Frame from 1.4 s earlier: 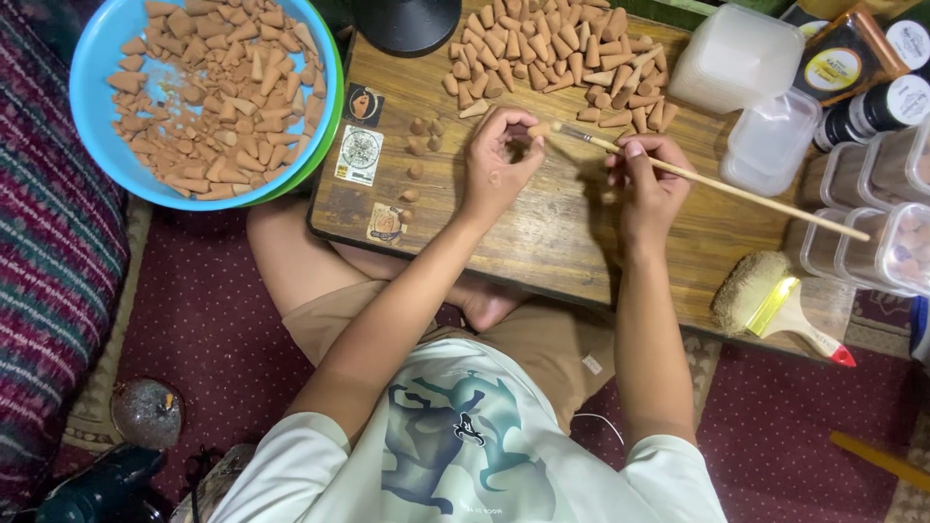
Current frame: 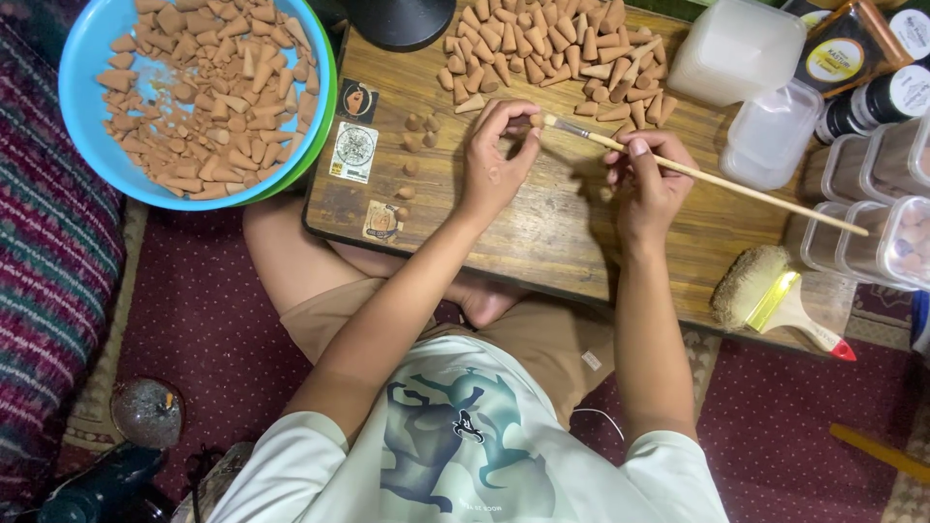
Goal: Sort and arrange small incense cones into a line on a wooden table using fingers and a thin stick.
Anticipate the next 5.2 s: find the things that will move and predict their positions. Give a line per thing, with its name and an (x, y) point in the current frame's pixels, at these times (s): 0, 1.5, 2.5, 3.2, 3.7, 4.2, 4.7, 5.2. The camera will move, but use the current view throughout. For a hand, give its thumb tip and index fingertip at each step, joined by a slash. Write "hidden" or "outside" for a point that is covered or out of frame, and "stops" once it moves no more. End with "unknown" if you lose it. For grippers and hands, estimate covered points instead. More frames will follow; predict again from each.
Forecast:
thin wooden paintbrush: (706, 176) (596, 182) (599, 184) (626, 192) (756, 242) (797, 211) (731, 224) (687, 263)
small brown incense cone: (535, 121) (410, 168) (427, 151) (427, 158) stops
small brown incense cone: hidden hidden hidden hidden hidden hidden (557, 143) (519, 186)
left hand: (534, 131)/(538, 113) (399, 181)/(395, 170) (423, 159)/(414, 157) (452, 165)/(438, 149) (572, 168)/(573, 143) (598, 103)/(599, 77) (551, 162)/(553, 142) (517, 199)/(515, 180)
right hand: (639, 139)/(628, 137) (511, 154)/(505, 161) (522, 149)/(514, 155) (552, 156)/(544, 160) (684, 183)/(675, 179) (720, 149)/(703, 153) (654, 163)/(644, 162) (621, 208)/(613, 204)

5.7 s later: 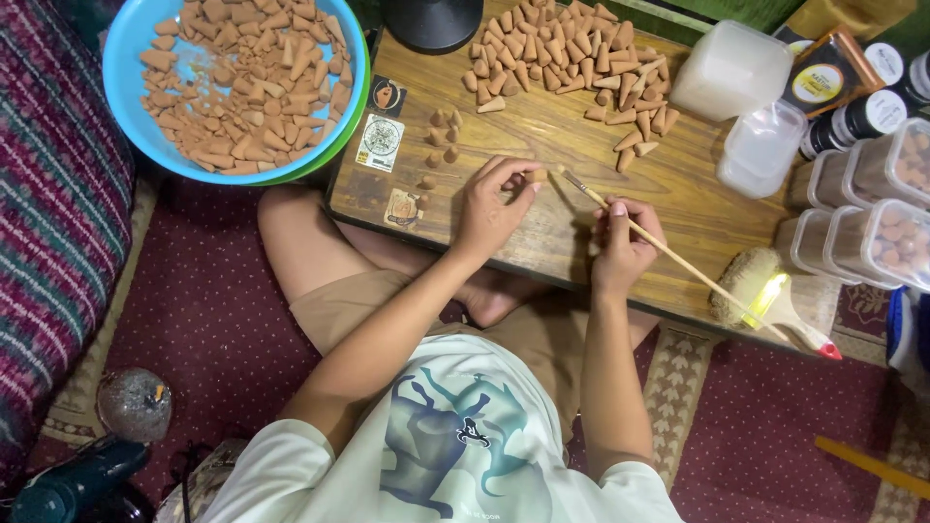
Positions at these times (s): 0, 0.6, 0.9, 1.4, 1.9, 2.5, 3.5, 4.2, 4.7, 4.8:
thin wooden paintbrush: (677, 257) (664, 244) (667, 248) (663, 249) (653, 247) (658, 253) (648, 253) (652, 254) stops
left hand: (540, 186)/(541, 169) (530, 186)/(529, 169) (530, 177)/(535, 159) (533, 178)/(540, 161) (532, 180)/(533, 168) (528, 176)/(531, 162) (518, 167)/(521, 149) (522, 170)/(520, 152) (527, 174)/(533, 163) (526, 174)/(531, 165)
right hand: (623, 203)/(614, 200) (621, 211)/(611, 206) (624, 212)/(613, 205) (617, 210)/(607, 205) (620, 215)/(610, 210) (617, 210)/(609, 204) stops

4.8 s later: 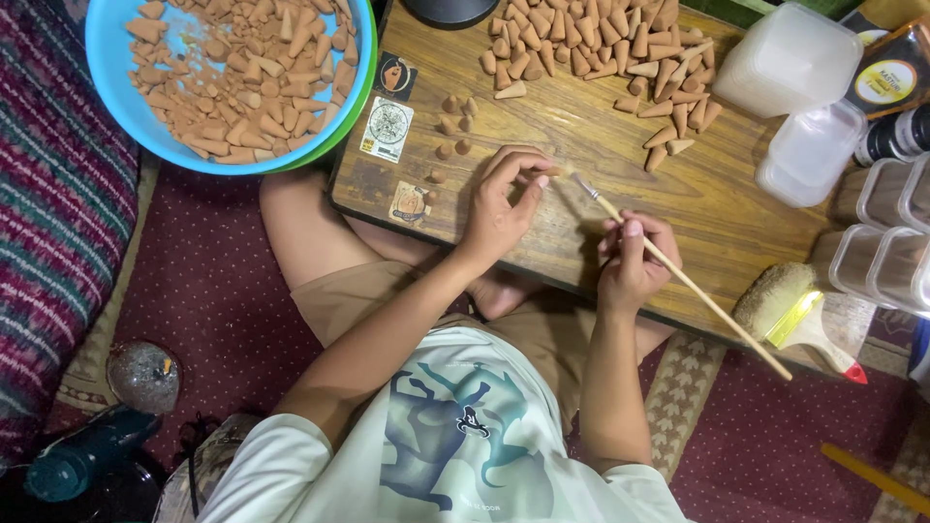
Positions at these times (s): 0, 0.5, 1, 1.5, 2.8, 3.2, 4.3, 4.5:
thin wooden paintbrush: (679, 273) (679, 272) (675, 265) (675, 268) (681, 267) (682, 268) (626, 229) (628, 223)
small brown incense cone: (554, 171) (541, 173) (543, 169) (545, 174) (546, 172) (527, 182) (455, 165) (457, 165)
left hand: (544, 177)/(550, 169) (543, 182)/(543, 167) (542, 180)/(546, 164) (545, 176)/(552, 166) (542, 182)/(536, 173) (527, 190)/(528, 180) (446, 176)/(438, 174) (447, 169)/(441, 168)
right hand: (636, 222)/(627, 214) (634, 219)/(627, 211) (637, 219)/(627, 213) (627, 218)/(619, 212) (648, 223)/(637, 214) (630, 217)/(623, 210) (572, 191)/(565, 186) (573, 186)/(565, 183)

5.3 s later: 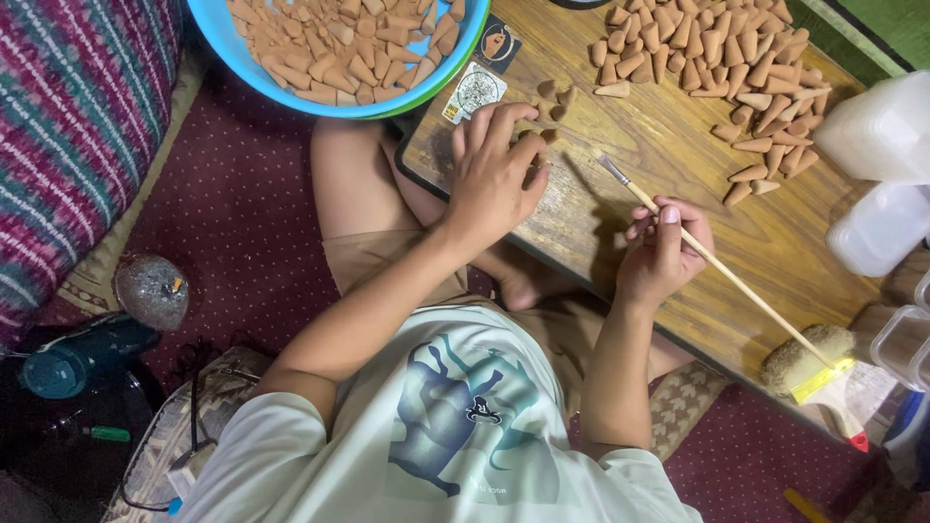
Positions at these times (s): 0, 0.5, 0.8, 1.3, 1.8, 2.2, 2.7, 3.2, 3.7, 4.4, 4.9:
thin wooden paintbrush: (715, 261) (764, 298) (828, 339) (861, 347) (858, 349) (839, 351) (772, 341) (755, 317) (750, 316) (746, 323) (743, 319)
small brown incense cone: (748, 173) (748, 173) (748, 173) (750, 166) (752, 159) (736, 175) (666, 197) (666, 192) (661, 189) (659, 180) (662, 181)
left hand: (542, 168)/(537, 156) (620, 187)/(622, 171) (708, 220)/(726, 206) (735, 203)/(769, 190) (737, 177)/(772, 178) (729, 187)/(760, 177) (664, 207)/(678, 196) (654, 196)/(675, 187) (654, 192)/(671, 187) (654, 186)/(663, 170) (660, 189)/(667, 169)
right hand: (672, 210)/(663, 202) (723, 234)/(709, 225) (801, 268)/(789, 259) (841, 278)/(827, 268) (838, 278)/(821, 273) (816, 282)/(803, 269) (737, 257)/(728, 250) (735, 259)/(725, 250) (723, 254)/(716, 244) stops

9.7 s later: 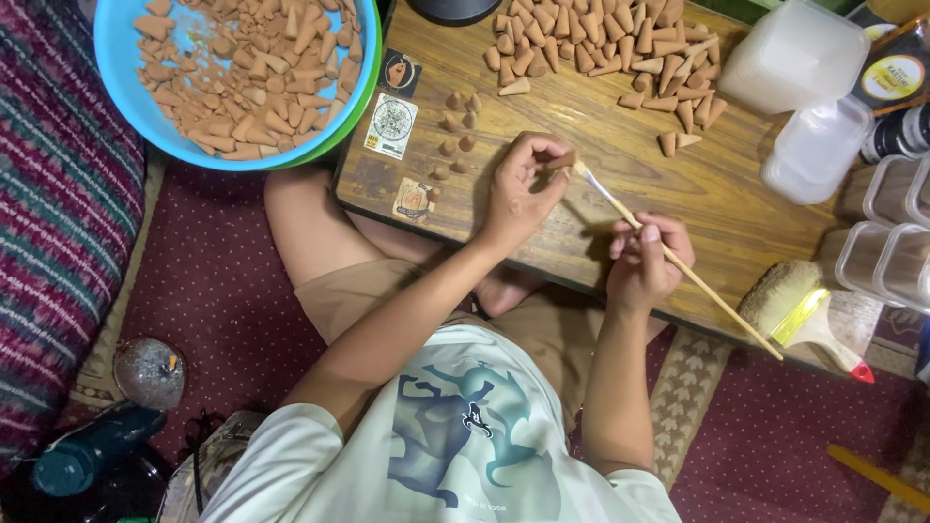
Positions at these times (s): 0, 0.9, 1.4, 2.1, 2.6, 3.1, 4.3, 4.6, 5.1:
thin wooden paintbrush: (679, 263) (680, 271) (683, 270) (680, 268) (679, 262) (663, 267) (613, 230) (615, 230) (624, 234)
small brown incense cone: (562, 161) (572, 160) (572, 157) (572, 160) (570, 164) (518, 176) hidden hidden hidden
left hand: (568, 172)/(560, 157) (572, 171)/(571, 157) (570, 163)/(565, 155) (574, 170)/(576, 155) (569, 171)/(572, 157) (505, 184)/(530, 165) (454, 181)/(445, 177) (460, 182)/(449, 177) (469, 183)/(460, 169)
right hand: (655, 227)/(645, 214) (650, 221)/(641, 210) (648, 215)/(640, 206) (649, 223)/(640, 213) (656, 222)/(648, 210) (627, 227)/(619, 217) (570, 194)/(564, 188) (570, 193)/(563, 187) (584, 196)/(574, 190)

